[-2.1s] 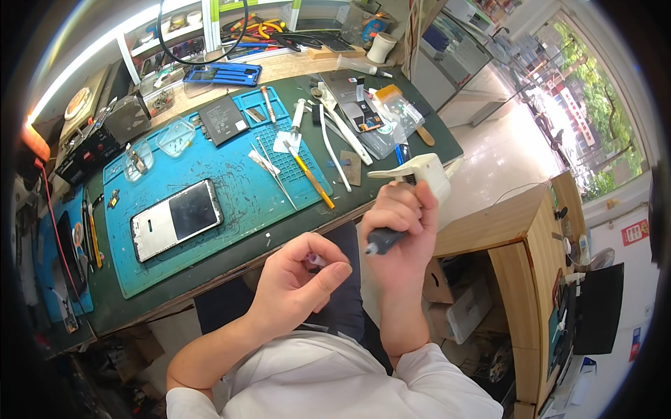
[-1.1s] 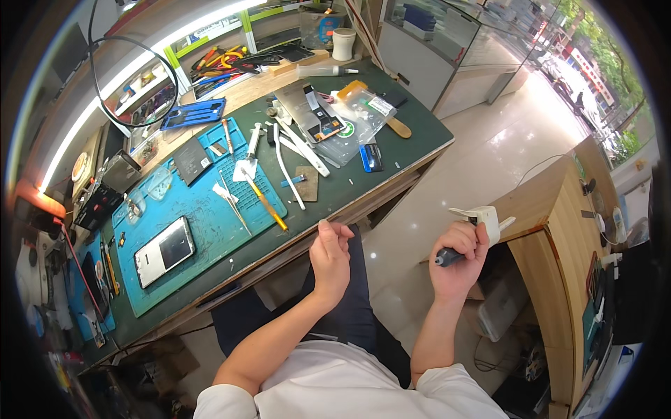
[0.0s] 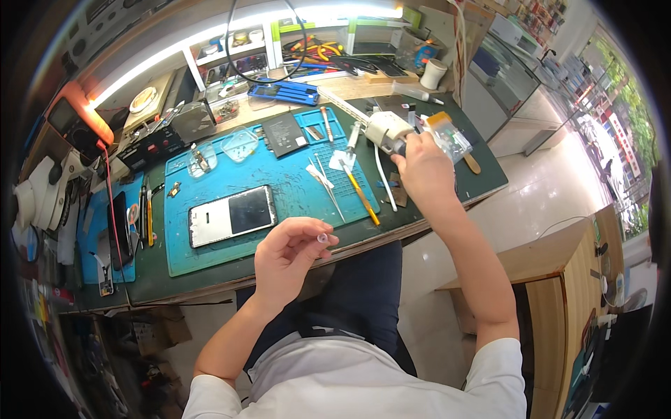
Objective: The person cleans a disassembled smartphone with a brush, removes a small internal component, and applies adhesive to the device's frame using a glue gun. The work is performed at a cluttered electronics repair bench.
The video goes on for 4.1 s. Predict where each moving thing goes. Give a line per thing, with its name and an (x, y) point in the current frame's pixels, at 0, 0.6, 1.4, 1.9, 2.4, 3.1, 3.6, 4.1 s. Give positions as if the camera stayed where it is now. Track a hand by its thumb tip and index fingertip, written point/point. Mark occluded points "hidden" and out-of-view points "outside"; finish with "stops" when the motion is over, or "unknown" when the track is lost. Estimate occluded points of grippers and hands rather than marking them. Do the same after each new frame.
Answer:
white glue gun with dark gray barrel: (386, 130) (363, 133) stops
small white nozzle cap: (323, 239) (314, 236) (313, 229) (311, 231) (313, 232) (314, 232) (315, 229) (315, 226)
metal tweezers with yellow label: (329, 186) (329, 186) (334, 183) (381, 227) (363, 261) (364, 260) (389, 233) (380, 213)
left hand: (321, 241)/(320, 234) (314, 239)/(310, 231) (310, 233)/(307, 225) stops
right hand: (397, 161)/(411, 147) (377, 156)/(386, 139) (348, 209)/(337, 191) (363, 232)/(360, 213) (342, 269)/(339, 249) (342, 262)/(339, 245) (397, 229)/(375, 223) (368, 212)/(362, 193)

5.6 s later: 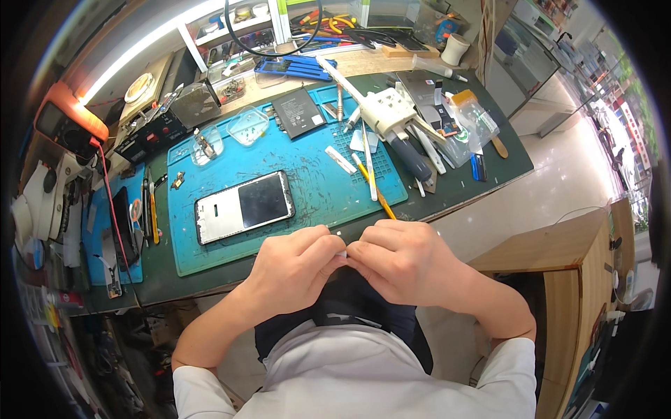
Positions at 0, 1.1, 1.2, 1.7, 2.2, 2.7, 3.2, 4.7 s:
small white nozzle cap: (342, 255) (338, 307) (337, 312) (346, 317) (337, 311) (348, 333) hidden (198, 248)
left hand: (344, 257)/(335, 253) (339, 317)/(322, 320) (342, 316)/(320, 310) (346, 319)/(328, 316) (350, 317)/(339, 310) (335, 336)/(333, 337) (245, 256)/(250, 255) (211, 245)/(198, 241)
right hand: (362, 263)/(368, 260) (358, 315)/(375, 312) (356, 320)/(374, 316) (363, 326)/(371, 331) (364, 314)/(375, 311) (369, 328)/(391, 322) (511, 163)/(502, 135) (333, 29)/(351, 24)

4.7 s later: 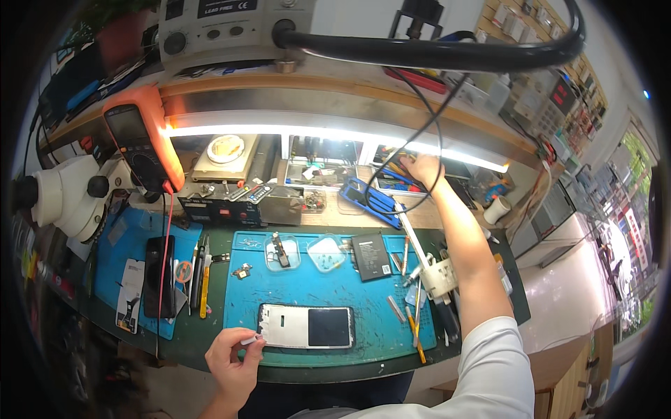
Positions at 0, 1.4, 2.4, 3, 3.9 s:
small white nozzle cap: (250, 340) (315, 375) (325, 417) outside (307, 418)
yellow-handled pliers: (404, 168) (355, 385) outside outside outside
left hand: (262, 342)/(252, 336) (318, 381)/(321, 367) outside/(334, 411) outside outside/(316, 416)
right hand: (403, 161)/(417, 159) (357, 393)/(357, 375) outside outside outside

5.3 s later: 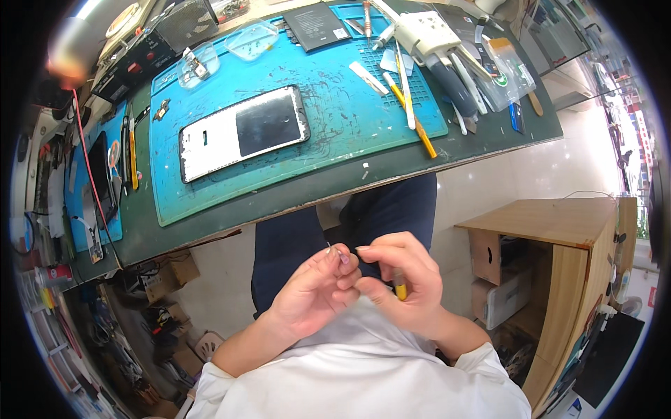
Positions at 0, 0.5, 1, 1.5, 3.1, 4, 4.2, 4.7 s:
small white nozzle cap: (341, 258) (345, 265) (343, 255) (330, 254) hidden (344, 259) (350, 266) (348, 270)
yellow-handled pliers: (396, 281) (383, 277) (386, 276) (414, 245) (414, 242) (408, 273) (394, 291) (386, 293)
small purple dispensing needle: (335, 251) (344, 255) (351, 261) (364, 252) (361, 250) (361, 258) hidden hidden
left hand: (330, 251)/(346, 254) (334, 252)/(350, 263) (338, 250)/(356, 258) (338, 262)/(344, 235) unknown
right hand: (364, 279)/(364, 251) (351, 269)/(357, 256) (353, 270)/(358, 255) (378, 252)/(374, 240) (378, 250)/(372, 238) (366, 265)/(370, 254) (355, 272)/(362, 266) (343, 282)/(359, 269)

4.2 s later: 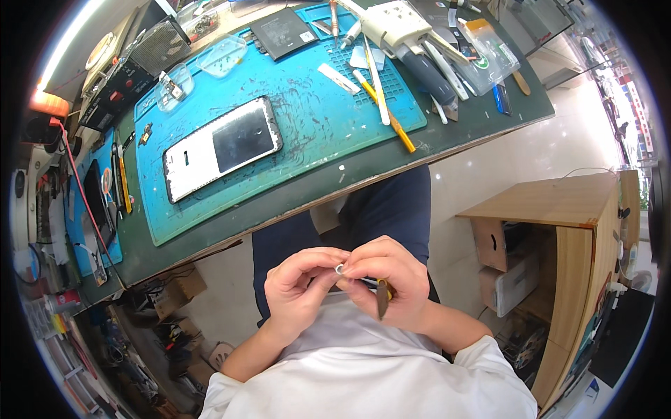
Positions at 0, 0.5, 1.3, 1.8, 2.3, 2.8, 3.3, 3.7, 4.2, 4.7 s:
small white nozzle cap: (340, 269) (340, 273) hidden hidden (329, 270) (329, 270) (330, 270) (330, 271) (332, 270) (310, 262)
yellow-handled pliers: (385, 292) (377, 294) (365, 292) (367, 289) (365, 285) (364, 286) (360, 286) (362, 276) (363, 283) (458, 264)
small purple dispensing needle: hidden hidden hidden hidden (332, 274) hidden hidden hidden hidden (410, 257)
left hand: (338, 272)/(338, 263) (340, 273)/(338, 268) (335, 272)/(326, 264) (335, 274)/(327, 266) (327, 267)/(324, 262) (328, 269)/(324, 266) (327, 267)/(323, 265) (330, 269)/(324, 263) (329, 266)/(325, 262) (308, 260)/(306, 253)
right hand: (345, 276)/(349, 270) (334, 286)/(347, 272) (329, 283)/(339, 270) (328, 283)/(338, 270) (336, 283)/(338, 265) (327, 280)/(336, 269) (328, 278)/(335, 267) (336, 279)/(335, 262) (339, 278)/(340, 265) (397, 269)/(413, 256)

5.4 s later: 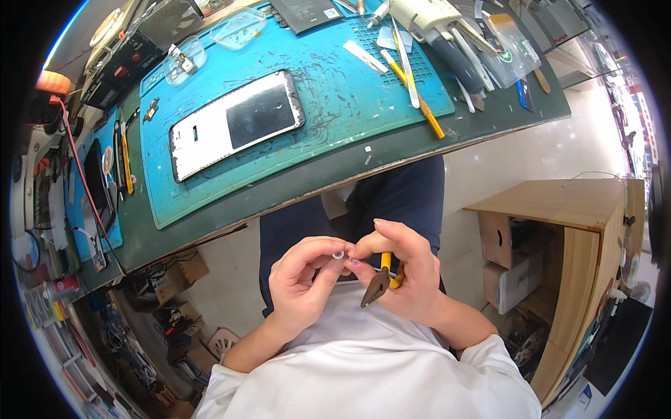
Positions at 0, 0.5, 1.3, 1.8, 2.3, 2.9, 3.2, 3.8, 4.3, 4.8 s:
small white nozzle cap: (338, 255) (351, 259) (351, 254) (351, 253) (347, 250) (363, 255) (350, 226) (214, 187) hidden hidden
metal tweezers with yellow label: (406, 65) (406, 65) (406, 65) (406, 65) (406, 65) (406, 65) (406, 65) (399, 78) (300, 157) (264, 174)
yellow-handled pliers: (384, 278) (415, 240) (412, 235) (413, 232) (396, 256) (476, 203) (518, 76) stops
small purple dispensing needle: (356, 262) (368, 250) (368, 243) (368, 241) (357, 245) hidden hidden hidden hidden hidden
left hand: (338, 260)/(343, 245) (349, 264)/(349, 250) (344, 260)/(348, 245) (349, 258)/(350, 244) (346, 255)/(347, 240) (362, 255)/(372, 242) (340, 228)/(367, 207) (207, 193)/(222, 173) (171, 197)/(176, 182) (187, 213)/(188, 201)
right hand: (353, 264)/(377, 222) (370, 256)/(374, 235) (378, 244)/(377, 230) (378, 241)/(379, 229) (361, 251)/(366, 236) (462, 211)/(468, 192) (516, 76)/(524, 71) (421, 69)/(410, 55) (295, 169)/(268, 147) (252, 187)/(227, 165)

